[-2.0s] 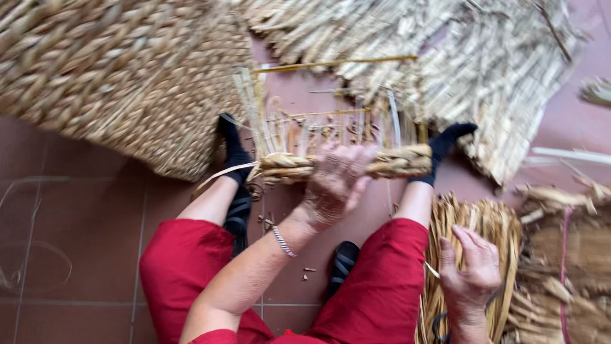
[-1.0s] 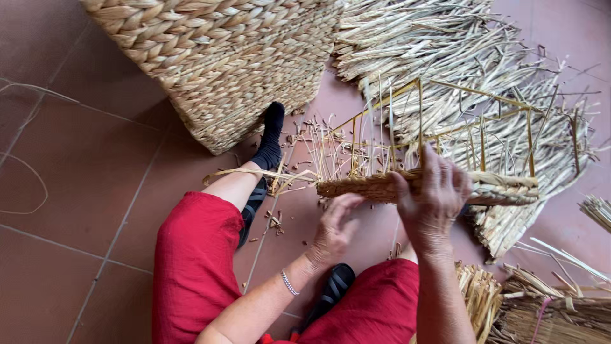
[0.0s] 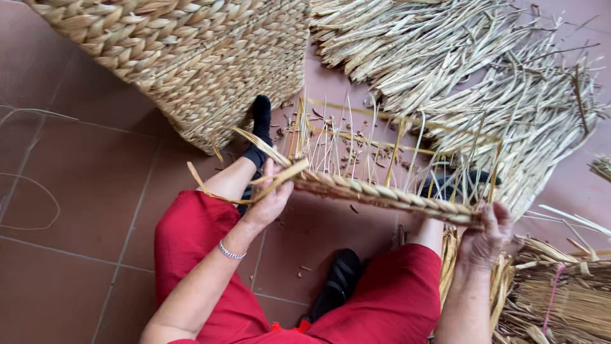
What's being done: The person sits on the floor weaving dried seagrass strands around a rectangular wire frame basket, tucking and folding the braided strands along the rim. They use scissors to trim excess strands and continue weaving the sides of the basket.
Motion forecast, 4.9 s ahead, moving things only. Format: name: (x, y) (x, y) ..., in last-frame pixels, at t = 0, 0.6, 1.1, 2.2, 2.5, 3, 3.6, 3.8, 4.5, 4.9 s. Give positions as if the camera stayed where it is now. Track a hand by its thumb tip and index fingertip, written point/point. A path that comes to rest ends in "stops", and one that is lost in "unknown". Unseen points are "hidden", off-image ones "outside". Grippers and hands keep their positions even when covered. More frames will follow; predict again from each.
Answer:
rectangular wire frame basket with braided seagrass: (391, 167) (363, 189) (362, 182) (352, 178) (365, 180) stops
left hand: (289, 181)/(280, 163) (265, 200)/(263, 182) (306, 268)/(320, 258) (303, 239)/(321, 223) (279, 189)/(277, 174) (289, 189)/(289, 170) (283, 187)/(290, 176) (284, 188)/(284, 182) (280, 192)/(281, 187) (278, 200)/(278, 192)
right hand: (488, 205)/(499, 203) (451, 213)/(461, 209) (396, 193)/(402, 187) (364, 181)/(329, 185) (347, 202)/(345, 199) (303, 193)/(309, 188) (317, 196)/(316, 187) (319, 203)/(321, 193) (352, 186)/(353, 177) (342, 199)/(350, 192)

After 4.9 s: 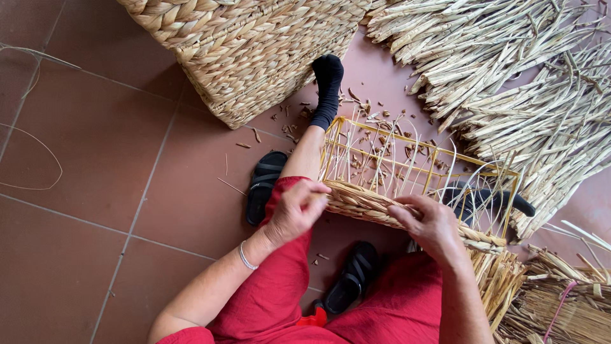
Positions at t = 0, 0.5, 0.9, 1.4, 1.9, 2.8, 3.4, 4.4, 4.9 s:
left hand: (321, 201)/(323, 191) (317, 178)/(321, 171) (331, 197)/(333, 184) (326, 200)/(331, 193) (319, 207)/(321, 197) (335, 179)/(331, 169) (341, 186)/(344, 183) (340, 189)/(341, 185) (341, 177)/(340, 175)
right hand: (393, 209)/(400, 200) (372, 202)/(379, 199) (372, 224)/(374, 221) (359, 197)/(364, 198) (359, 210)/(362, 201) (346, 187)/(347, 178) (343, 204)/(342, 191) (397, 211)/(405, 194) (353, 197)/(367, 201)

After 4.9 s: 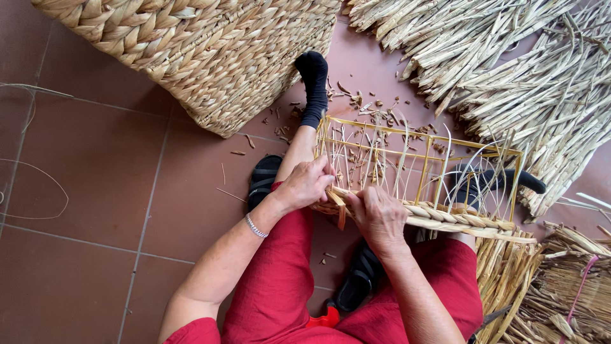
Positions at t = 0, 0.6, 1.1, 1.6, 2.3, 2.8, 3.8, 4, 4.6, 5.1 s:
rectangular wire frame basket with braided seagrass: (416, 179) (416, 178) (414, 176) (420, 177) (434, 183) (428, 179) (422, 178) stops
long dried seagrass strand: hidden hidden hidden hidden (462, 249) (422, 233) (420, 230) (421, 229) (433, 195) (434, 213)
left hand: (332, 177)/(331, 175) (337, 174)/(340, 136) (342, 178)/(335, 171) (345, 184)/(346, 175) (337, 186)/(341, 168) (328, 187)/(326, 184) (333, 177)/(336, 173) (340, 176)/(344, 176) (344, 195)/(353, 193) (356, 182)/(354, 182)
right hand: (347, 196)/(361, 199) (427, 234)/(438, 238) (504, 272)/(505, 274) (517, 250)/(516, 253) (401, 206)/(405, 193) (352, 189)/(361, 190) (337, 218)/(353, 214) (355, 220)/(359, 206) (382, 184)/(382, 181) (385, 189)/(387, 197)

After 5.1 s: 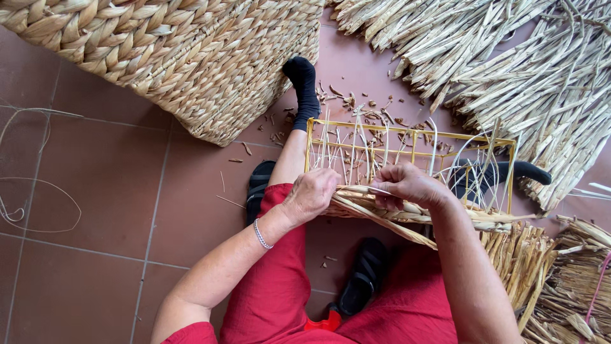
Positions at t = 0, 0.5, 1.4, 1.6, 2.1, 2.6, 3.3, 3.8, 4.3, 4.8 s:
long dried seagrass strand: (420, 208) (433, 208) (407, 210) stops
thin pale string ends: hidden hidden (346, 147) (345, 140) (351, 142) (350, 144) (357, 145) (347, 145) (294, 178) (298, 158)
left hand: (342, 181)/(340, 182) (332, 189)/(331, 184) (337, 143)/(339, 132) (339, 146)/(341, 132) (347, 150)/(349, 139) (348, 150)/(348, 142) (353, 153)/(352, 141) (325, 143)/(324, 139) (271, 155)/(272, 155) (330, 190)/(325, 182)
right hand: (372, 188)/(375, 195) (357, 188)/(377, 190) (366, 167)/(367, 162) (352, 145)/(351, 137) (354, 144)/(357, 144) (357, 147)/(358, 150) (360, 146)/(359, 149) (375, 141)/(373, 145) (423, 195)/(420, 195) (408, 179)/(404, 178)

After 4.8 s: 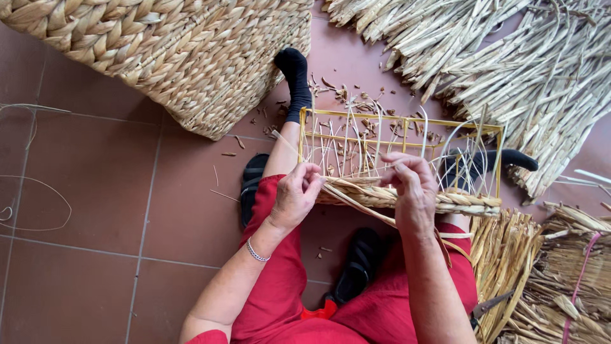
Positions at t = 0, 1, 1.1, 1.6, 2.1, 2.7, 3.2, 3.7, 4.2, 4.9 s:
black-handled scissors: (480, 310) (480, 310) (480, 310) (488, 322) (515, 341) (386, 247) (374, 228) (368, 227) (374, 220) (393, 227)
thin pale string ends: (291, 148) (320, 143) (325, 146) (307, 130) (292, 142) (293, 149) hidden hidden hidden (310, 141)
left hand: (324, 180)/(319, 172) (329, 181)/(332, 178) (335, 182)/(340, 178) (319, 159)/(318, 150) (310, 167)/(300, 160) (325, 179)/(324, 178) (333, 179)/(335, 173) (333, 172)/(330, 168) (333, 172)/(331, 169) (333, 162)/(328, 163)
right hand: (400, 166)/(396, 166) (512, 317)/(513, 314) (491, 321)/(495, 321) (461, 309)/(485, 320) (519, 339)/(504, 333) (377, 273)/(396, 241) (369, 252)/(385, 221) (368, 246)/(379, 220) (374, 242)/(385, 214) (392, 245)/(404, 217)

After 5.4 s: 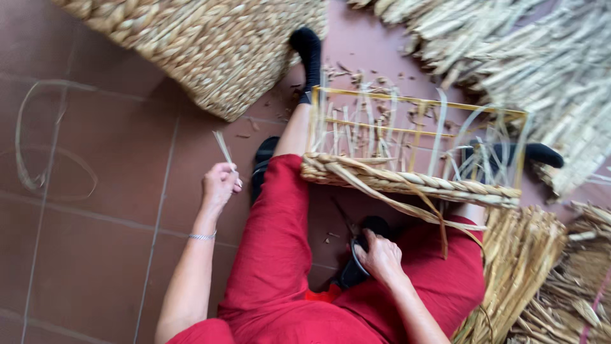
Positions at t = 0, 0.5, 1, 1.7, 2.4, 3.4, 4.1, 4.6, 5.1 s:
black-handled scissors: (355, 237) (326, 234) (317, 234) (325, 228) stops
long dried seagrass strand: (411, 187) (411, 187) (411, 187) (413, 195) (426, 196) (436, 171) (445, 185) (443, 190) (448, 194)
thin pale string ends: (224, 151) (205, 197) (212, 163) (233, 172) stops
left hand: (241, 165)/(241, 161) (223, 204)/(226, 204) (250, 167)/(253, 161) (338, 151)/(337, 150) (344, 151)/(349, 149) (348, 162)/(358, 143) (346, 163)/(344, 156) (350, 155)/(356, 141) (357, 156)/(365, 151)
right hand: (349, 245)/(363, 229) (315, 241)/(327, 219) (317, 225)/(322, 217) (371, 174)/(378, 175) (374, 193)/(380, 190) (394, 161)/(400, 160) (357, 164)/(375, 167) (373, 177)/(386, 155) (371, 181)/(374, 175)

